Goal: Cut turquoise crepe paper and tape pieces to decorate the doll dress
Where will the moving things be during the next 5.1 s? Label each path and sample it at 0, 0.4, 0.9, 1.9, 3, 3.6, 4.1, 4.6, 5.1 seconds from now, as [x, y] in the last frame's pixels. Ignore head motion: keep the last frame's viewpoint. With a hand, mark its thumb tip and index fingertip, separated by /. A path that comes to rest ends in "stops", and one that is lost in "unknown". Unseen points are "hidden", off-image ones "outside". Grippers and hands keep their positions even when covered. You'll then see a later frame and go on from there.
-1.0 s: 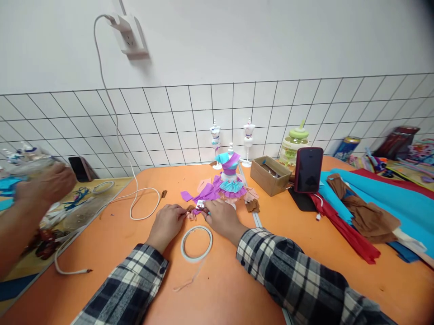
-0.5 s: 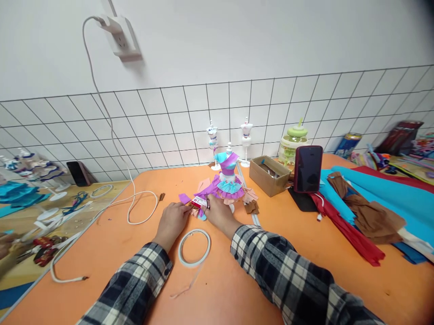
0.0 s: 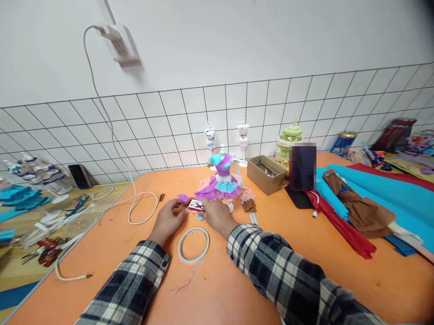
white tape roll: [193, 245] [196, 243] [215, 219] [216, 218] [209, 210] [216, 215] [211, 213] [208, 211] [197, 211]
small metal scissors: [202, 209] [217, 239] [235, 230] [234, 225] [241, 227] [241, 224] [241, 225] [238, 224] [245, 249]
left hand: [185, 208]/[184, 203] [199, 255]/[193, 254] [217, 206]/[218, 213] [209, 212]/[212, 211] [222, 224]/[214, 212] [226, 222]/[222, 219] [233, 232]/[221, 215] [232, 235]/[221, 213] [229, 233]/[215, 210]
right hand: [201, 211]/[204, 205] [209, 241]/[211, 232] [222, 237]/[222, 229] [233, 227]/[225, 218] [224, 239]/[223, 225] [227, 233]/[227, 223] [227, 238]/[232, 228] [231, 233]/[235, 231] [234, 262]/[233, 259]

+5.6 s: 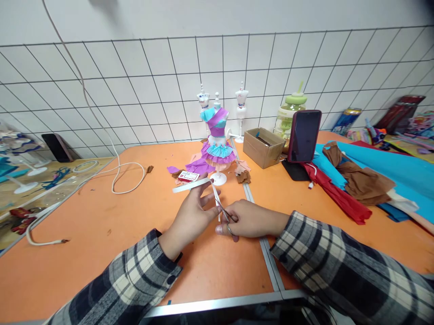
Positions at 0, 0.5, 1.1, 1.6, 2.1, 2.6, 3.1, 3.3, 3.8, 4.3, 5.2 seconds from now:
white tape roll: [192, 185] [188, 184] [193, 185] [191, 185] [191, 185] [190, 177] [194, 176] [192, 173] [177, 175] [197, 179] [194, 179]
small metal scissors: [225, 214] [230, 217] [225, 214] [225, 214] [224, 213] [226, 216] [225, 216] [224, 218] [230, 220] [233, 197] [236, 192]
left hand: [224, 207]/[215, 175] [224, 206]/[214, 173] [226, 208]/[216, 172] [225, 207]/[215, 172] [226, 206]/[214, 170] [203, 178]/[207, 179] [209, 182]/[207, 178] [209, 183]/[205, 179] [196, 181]/[189, 172] [216, 197]/[211, 182] [217, 203]/[209, 184]
right hand: [217, 233]/[231, 237] [219, 232]/[233, 242] [216, 232]/[231, 235] [216, 230]/[230, 237] [215, 229]/[223, 233] [214, 228]/[226, 230] [209, 225]/[223, 233] [208, 230]/[221, 235] [217, 230]/[224, 238] [219, 207]/[217, 197] [227, 197]/[225, 187]

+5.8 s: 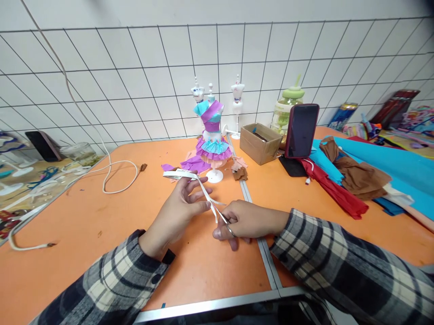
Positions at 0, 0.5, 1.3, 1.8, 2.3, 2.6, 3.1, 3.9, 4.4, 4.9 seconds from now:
white tape roll: [180, 175] [183, 175] [182, 175] [181, 174] [179, 178] [158, 168] [186, 180] [198, 187] [187, 184] [190, 186]
small metal scissors: [224, 220] [223, 219] [221, 217] [222, 215] [221, 218] [223, 222] [239, 190] [227, 205] [225, 204] [234, 190]
left hand: [214, 203]/[203, 180] [219, 204]/[208, 177] [218, 204]/[208, 178] [209, 188]/[206, 176] [195, 176]/[199, 177] [171, 165]/[177, 164] [194, 178]/[200, 180] [218, 200]/[208, 185] [210, 194]/[199, 186] [187, 177]/[200, 185]
right hand: [214, 236]/[226, 241] [211, 236]/[228, 237] [212, 235]/[231, 240] [210, 235]/[224, 237] [211, 222]/[218, 249] [213, 227]/[220, 252] [225, 194]/[237, 186] [215, 222]/[224, 212] [221, 213]/[215, 207] [221, 201]/[219, 196]

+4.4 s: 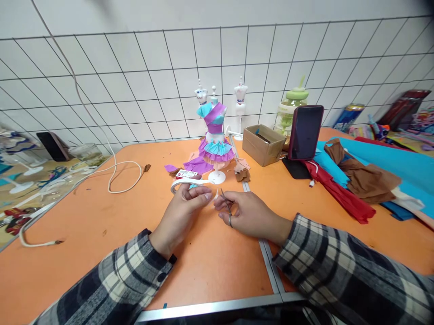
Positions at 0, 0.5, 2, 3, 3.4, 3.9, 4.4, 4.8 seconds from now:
white tape roll: [190, 185] [193, 187] [207, 190] [184, 178] [188, 186] stops
small metal scissors: [227, 206] [236, 191] [227, 203] [239, 215] [229, 220] [226, 217] stops
left hand: [212, 195]/[202, 187] [190, 178]/[203, 186] [220, 199]/[214, 181] [215, 201]/[196, 168] [219, 207]/[213, 191] [222, 210]/[216, 190] stops
right hand: [223, 214]/[218, 209] [224, 203]/[221, 197] [218, 224]/[221, 212] [224, 230]/[228, 230] [222, 245]/[236, 247] [219, 235]/[232, 232] [218, 231]/[232, 230] [218, 232]/[231, 234]

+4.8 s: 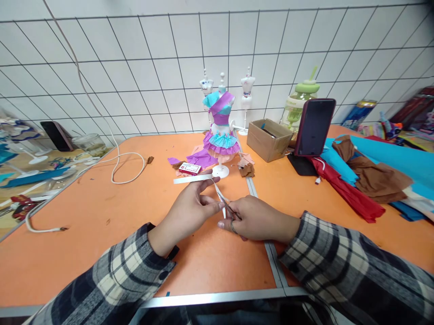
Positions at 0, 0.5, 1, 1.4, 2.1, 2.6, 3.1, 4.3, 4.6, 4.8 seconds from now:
white tape roll: [193, 180] [193, 177] [192, 171] [167, 162] [205, 179] [207, 185] [205, 182] [199, 179] stops
small metal scissors: [229, 209] [231, 210] [232, 208] [236, 201] [239, 187] [239, 188] [237, 187] [244, 199] [233, 212] [232, 214]
left hand: [227, 203]/[222, 182] [226, 197]/[220, 177] [214, 177]/[216, 183] [178, 158]/[186, 156] [215, 186]/[221, 182] [215, 189]/[221, 187] [214, 186]/[219, 187] [219, 193]/[213, 176] [221, 194]/[214, 176] [222, 195]/[215, 174]
right hand: [220, 225]/[233, 227] [220, 227]/[235, 228] [218, 213]/[231, 237] [222, 198]/[231, 219] [231, 195]/[231, 186] [230, 198]/[239, 191] [227, 202]/[237, 196] [229, 213]/[236, 208] [222, 235]/[242, 235] [223, 234]/[244, 243]

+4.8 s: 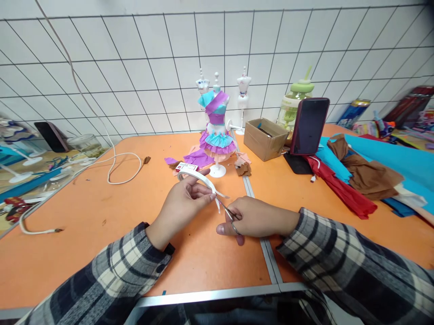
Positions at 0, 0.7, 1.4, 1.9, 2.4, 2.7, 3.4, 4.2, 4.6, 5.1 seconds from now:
white tape roll: [198, 178] [198, 178] [201, 180] [204, 182] [196, 171] [194, 173] [193, 175] [204, 184] [205, 186] [211, 190]
small metal scissors: [228, 213] [228, 211] [228, 210] [228, 209] [229, 213] [230, 207] [243, 182] [236, 189] [233, 190] [238, 191]
left hand: [218, 194]/[212, 173] [218, 197]/[212, 173] [221, 199]/[213, 170] [221, 198]/[215, 172] [213, 182]/[212, 182] [210, 181]/[210, 183] [201, 177]/[203, 177] [225, 203]/[212, 186] [220, 207]/[216, 188] [218, 209]/[222, 189]
right hand: [219, 233]/[240, 241] [216, 230]/[238, 238] [215, 228]/[230, 229] [215, 225]/[233, 222] [211, 219]/[232, 234] [215, 200]/[229, 229] [227, 191]/[225, 184] [218, 205]/[221, 201] [226, 200]/[224, 199] [221, 203]/[227, 201]

